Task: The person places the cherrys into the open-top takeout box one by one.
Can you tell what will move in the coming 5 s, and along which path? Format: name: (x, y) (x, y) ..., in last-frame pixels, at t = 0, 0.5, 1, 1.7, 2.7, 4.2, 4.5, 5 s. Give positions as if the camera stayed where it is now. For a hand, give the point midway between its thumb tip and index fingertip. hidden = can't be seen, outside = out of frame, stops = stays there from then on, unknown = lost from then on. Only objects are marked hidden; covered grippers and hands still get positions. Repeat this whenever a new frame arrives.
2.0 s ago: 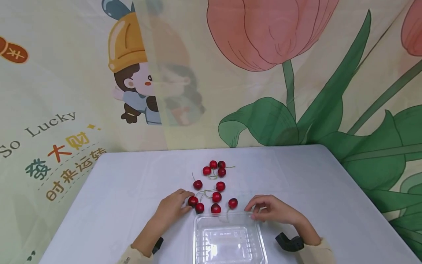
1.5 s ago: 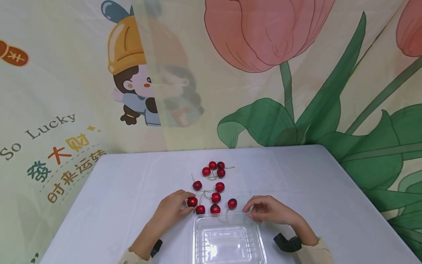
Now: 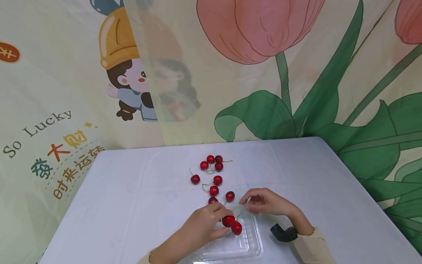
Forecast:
pair of red cherries: (232, 224) (230, 234) stops
single red cherry: (195, 179) (195, 179) (195, 179) hidden (195, 180) (218, 231) stops
left hand: (228, 224) (225, 231) (227, 231) (202, 187) (196, 182) (220, 234) stops

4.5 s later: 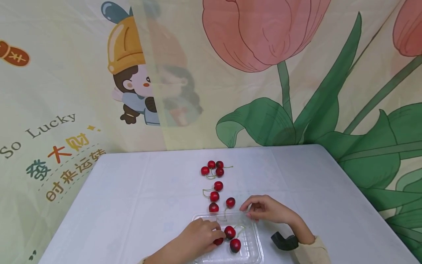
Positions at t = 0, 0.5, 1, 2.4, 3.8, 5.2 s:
pair of red cherries: (216, 191) (216, 191) (216, 191) (216, 192) (224, 227) (222, 250)
left hand: (219, 243) (219, 243) (206, 196) (205, 193) (212, 223) (213, 217)

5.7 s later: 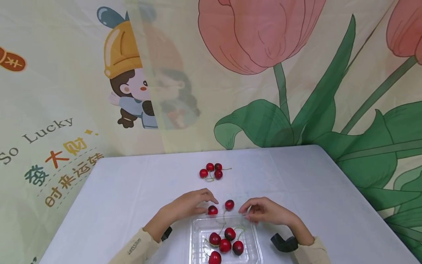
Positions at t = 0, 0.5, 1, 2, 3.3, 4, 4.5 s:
pair of red cherries: (221, 208) (220, 208) (214, 201) (218, 212) (218, 238) stops
left hand: (211, 209) (212, 215) (208, 210) (211, 220) (216, 251) (214, 233) (201, 183)

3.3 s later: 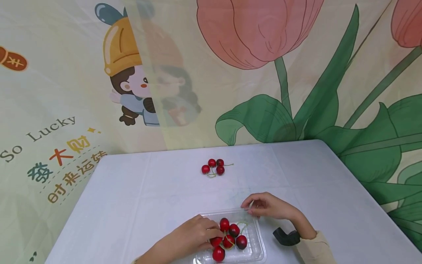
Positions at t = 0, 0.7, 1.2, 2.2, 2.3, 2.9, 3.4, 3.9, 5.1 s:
pair of red cherries: (208, 166) (208, 166) (208, 166) (207, 168) (207, 167) (204, 177) (205, 185) (207, 204) (212, 231)
left hand: (217, 246) (215, 228) (203, 179) (204, 173) (204, 173) (202, 177) (204, 186) (204, 207) (212, 234)

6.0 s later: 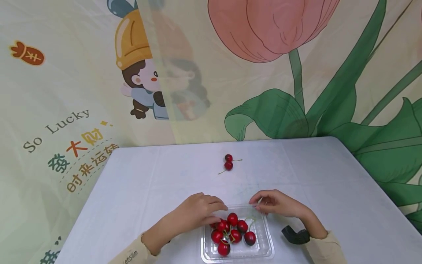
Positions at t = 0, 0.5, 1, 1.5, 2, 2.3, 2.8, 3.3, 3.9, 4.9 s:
single red cherry: (228, 166) (228, 166) (228, 166) (227, 167) (227, 169) (226, 175) (229, 188) (238, 218) (243, 247) (243, 248)
left hand: (222, 217) (220, 181) (229, 166) (229, 170) (228, 172) (227, 178) (229, 191) (239, 222) (245, 251) (245, 241)

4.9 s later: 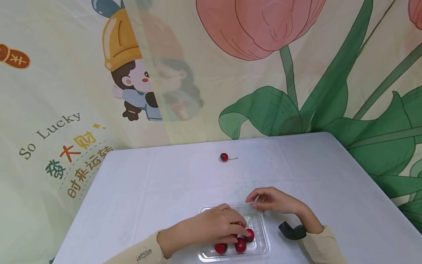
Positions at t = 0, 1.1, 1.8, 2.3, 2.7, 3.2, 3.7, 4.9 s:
single dark red cherry: (224, 157) (224, 157) (224, 157) (222, 161) (220, 161) (221, 165) (225, 175) (239, 238)
left hand: (241, 240) (222, 168) (226, 161) (222, 163) (221, 163) (222, 167) (227, 178) (240, 241)

